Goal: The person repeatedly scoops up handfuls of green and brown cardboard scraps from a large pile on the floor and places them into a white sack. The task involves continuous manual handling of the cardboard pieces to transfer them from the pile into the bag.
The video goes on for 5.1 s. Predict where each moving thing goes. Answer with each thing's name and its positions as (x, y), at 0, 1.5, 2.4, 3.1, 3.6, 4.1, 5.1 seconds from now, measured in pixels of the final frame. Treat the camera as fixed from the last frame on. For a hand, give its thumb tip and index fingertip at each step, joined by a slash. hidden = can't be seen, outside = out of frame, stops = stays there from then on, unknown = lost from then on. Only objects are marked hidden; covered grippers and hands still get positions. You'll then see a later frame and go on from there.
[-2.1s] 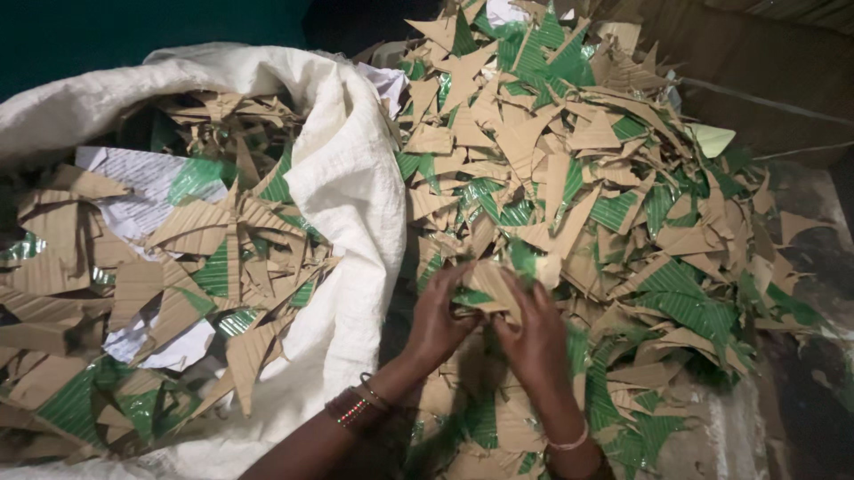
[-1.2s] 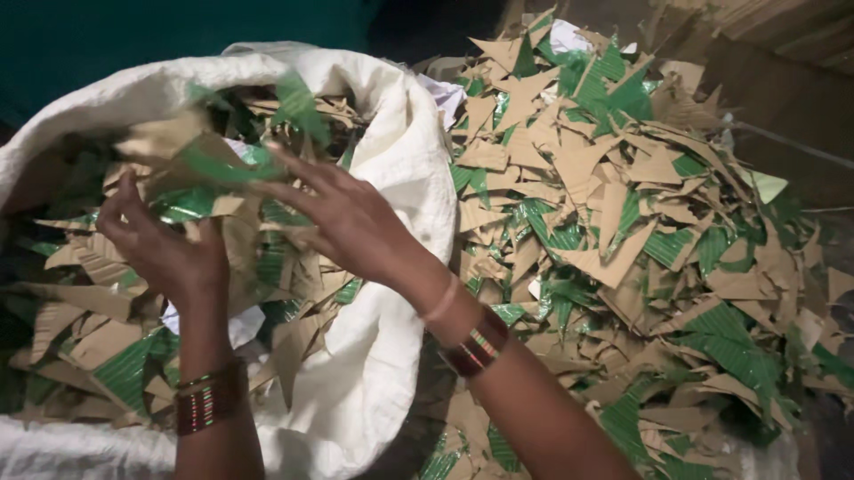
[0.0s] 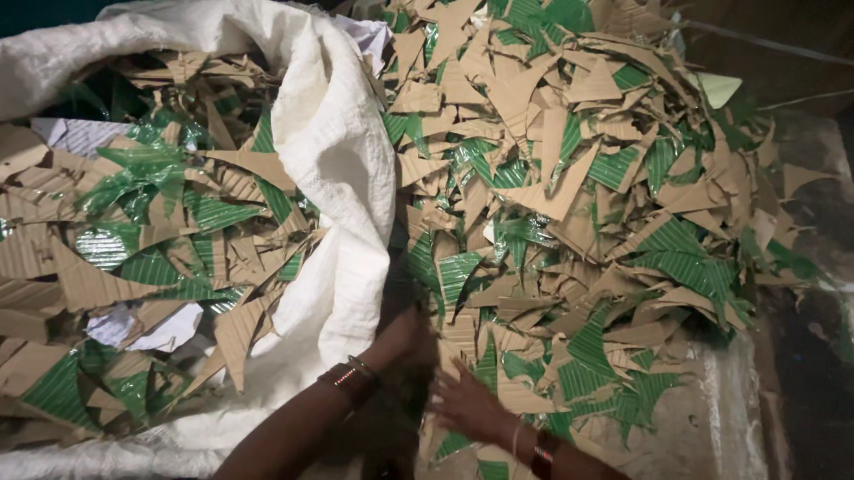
handful of green and brown cardboard scraps: (451, 340) (447, 311) (353, 183) (131, 200) (172, 238) hidden hidden
left hand: (433, 331)/(436, 312) (446, 340)/(438, 303) (364, 234)/(333, 183) (23, 246)/outside (395, 258)/(375, 215) (449, 315)/(427, 272) (420, 287)/(381, 265)
right hand: (440, 426)/(431, 406) (449, 337)/(467, 311) (393, 216)/(352, 153) (252, 204)/(217, 166) (488, 286)/(484, 257) (439, 416)/(433, 401) (462, 298)/(490, 263)

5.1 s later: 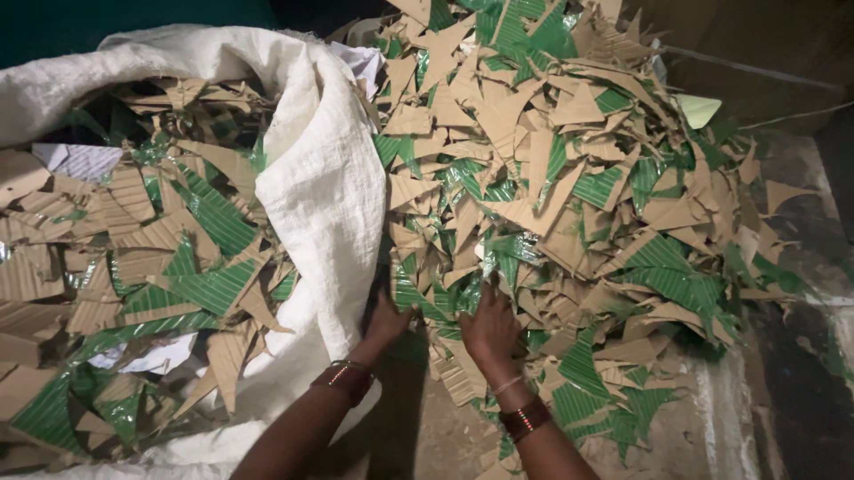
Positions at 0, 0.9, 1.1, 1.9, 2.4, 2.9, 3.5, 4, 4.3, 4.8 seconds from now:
handful of green and brown cardboard scraps: (438, 304) (439, 306) (452, 301) (252, 210) (110, 259) (123, 263) (123, 263) hidden hidden hidden
handful of green and brown cardboard scraps: hidden hidden hidden hidden hidden hidden (526, 216) (515, 232) (527, 231) (528, 234)
left hand: (417, 306)/(378, 284) (444, 330)/(426, 288) (453, 332)/(438, 283) (297, 260)/(225, 189) (94, 274)/outside (210, 234)/(133, 220) (439, 288)/(415, 241) (459, 280)/(440, 251) (447, 288)/(433, 257) (461, 303)/(444, 273)
right hand: (459, 316)/(486, 280) (440, 327)/(454, 301) (449, 324)/(464, 304) (301, 246)/(286, 198) (316, 276)/(302, 241) (528, 304)/(524, 282) (566, 218)/(552, 169) (542, 243)/(529, 215) (609, 241)/(649, 207) (519, 265)/(578, 218)

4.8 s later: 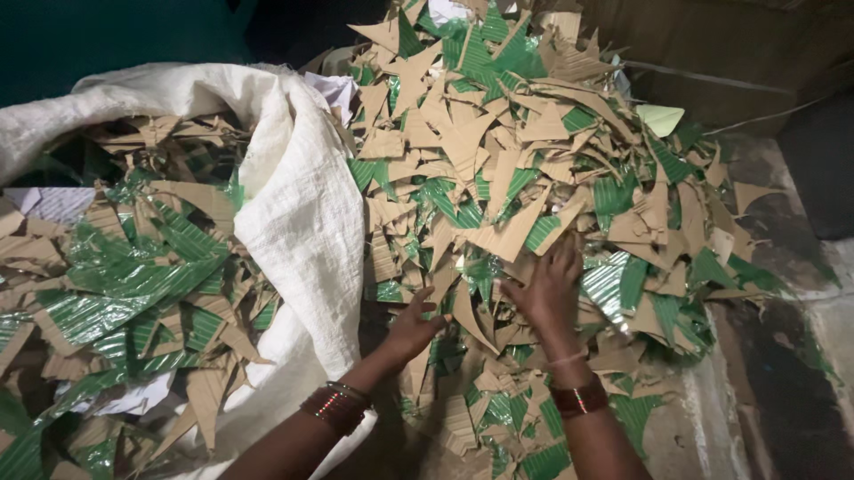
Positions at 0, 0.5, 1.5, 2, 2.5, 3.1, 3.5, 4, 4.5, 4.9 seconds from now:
handful of green and brown cardboard scraps: (507, 247) (503, 263) (258, 234) (163, 254) (163, 254) (163, 254) hidden hidden hidden hidden
handful of green and brown cardboard scraps: hidden hidden hidden hidden hidden (450, 296) (447, 282) (438, 270) (441, 301) (423, 348)
left hand: (447, 319)/(429, 289) (457, 320)/(445, 292) (271, 306)/(286, 271) (129, 312)/(12, 287) (398, 318)/(391, 284) (444, 324)/(415, 298) (446, 308)/(418, 278) (441, 294)/(418, 264) (443, 340)/(448, 343) (425, 370)/(429, 364)
right hand: (501, 279)/(555, 228) (528, 301)/(522, 265) (249, 285)/(224, 243) (312, 297)/(290, 249) (491, 325)/(506, 276) (456, 292)/(512, 251) (446, 288)/(487, 247) (454, 278)/(464, 244) (451, 340)/(441, 316) (440, 389)/(415, 361)

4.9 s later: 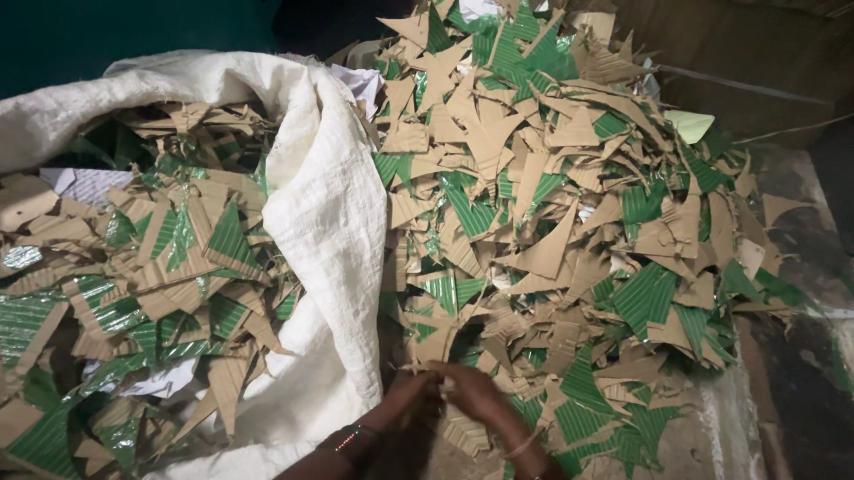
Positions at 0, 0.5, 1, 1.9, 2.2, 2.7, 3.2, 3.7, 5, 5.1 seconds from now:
handful of green and brown cardboard scraps: (434, 349) (435, 337) (428, 347) (441, 350) (438, 353) (455, 324) (383, 263) (72, 245) hidden hidden
bunch of mixed cardboard scraps: hidden hidden hidden hidden hidden hidden hidden hidden (79, 241) (53, 253)
left hand: (434, 371)/(437, 365) (434, 370)/(411, 339) (426, 375)/(402, 344) (437, 385)/(416, 329) (441, 383)/(426, 331) (465, 357)/(447, 297) (404, 308)/(362, 230) (52, 267)/outside (178, 256)/(155, 222) (156, 259)/(130, 228)
right hand: (450, 391)/(426, 362) (444, 319)/(453, 270) (437, 379)/(437, 342) (445, 379)/(473, 342) (449, 377)/(470, 343) (470, 342)/(494, 301) (408, 290)/(422, 230) (190, 251)/(159, 179) (411, 386)/(402, 358) (411, 387)/(401, 360)

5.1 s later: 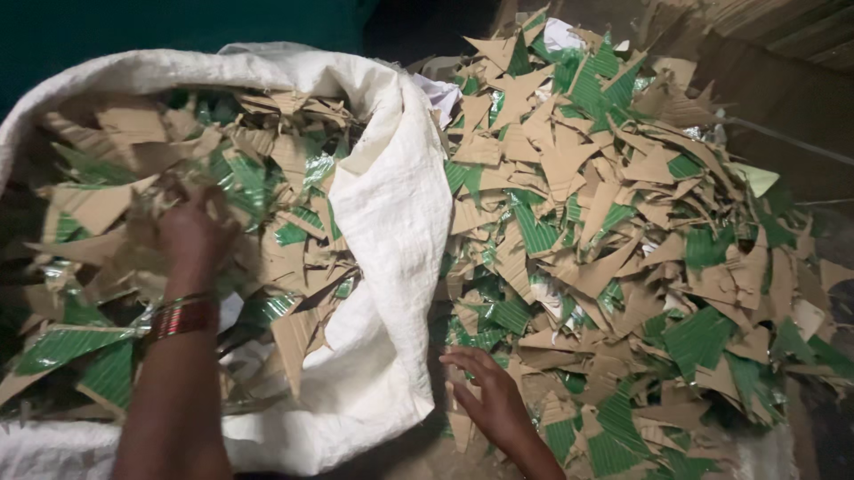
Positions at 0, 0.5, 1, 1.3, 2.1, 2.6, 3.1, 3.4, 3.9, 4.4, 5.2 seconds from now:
bunch of mixed cardboard scraps: (153, 200) (111, 224) hidden hidden hidden hidden hidden hidden hidden hidden hidden
handful of green and brown cardboard scraps: hidden hidden hidden (574, 424) (574, 438) (556, 376) (554, 344) (558, 307) (393, 232) (231, 259) (271, 257)
left hand: (235, 221)/(219, 190) (144, 278)/(125, 272) (259, 239)/(239, 230) (490, 285)/(485, 282) (510, 400)/(470, 379) (539, 399)/(500, 369) (550, 365)/(525, 336) (566, 331)/(540, 294) (417, 242)/(374, 217) (220, 247)/(142, 260) (494, 268)/(484, 254)
right hand: (452, 386)/(446, 358) (499, 371)/(496, 340) (566, 356)/(564, 326) (638, 378)/(646, 359) (634, 415)/(663, 416) (554, 388)/(590, 386) (551, 371)/(577, 361) (572, 333)/(587, 319) (433, 241)/(422, 203) (432, 280)/(430, 248) outside

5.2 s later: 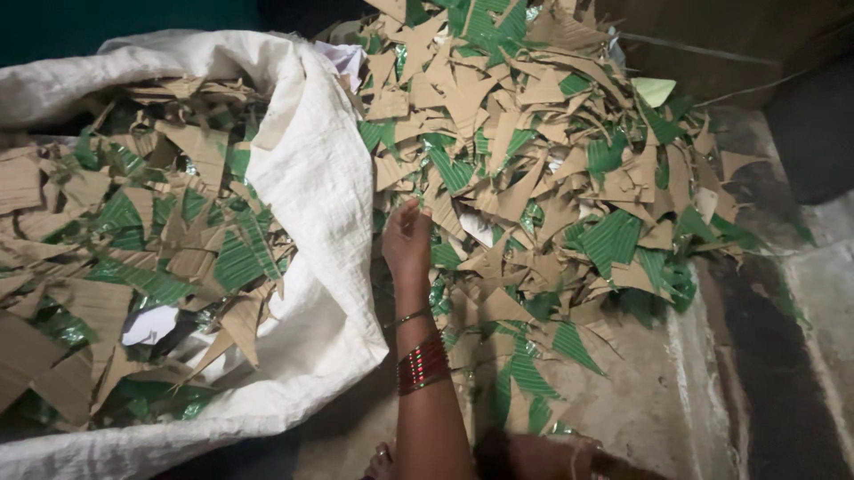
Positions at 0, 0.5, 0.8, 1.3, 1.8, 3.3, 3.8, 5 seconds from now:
handful of green and brown cardboard scraps: hidden (466, 308) (499, 328) (492, 311) (484, 306) (387, 192) (191, 200) (156, 223)
left hand: (426, 213)/(416, 203) (439, 282)/(407, 276) (452, 288)/(409, 271) (476, 321)/(442, 295) (484, 329)/(457, 307) (373, 216)/(358, 201) (139, 237)/(53, 276) (426, 298)/(391, 285)
right hand: (510, 444)/(499, 439) (480, 324)/(477, 308) (568, 330)/(589, 324) (514, 336)/(541, 332) (494, 342)/(526, 319) (406, 223)/(422, 204) (229, 183)/(218, 128) (471, 303)/(466, 272)

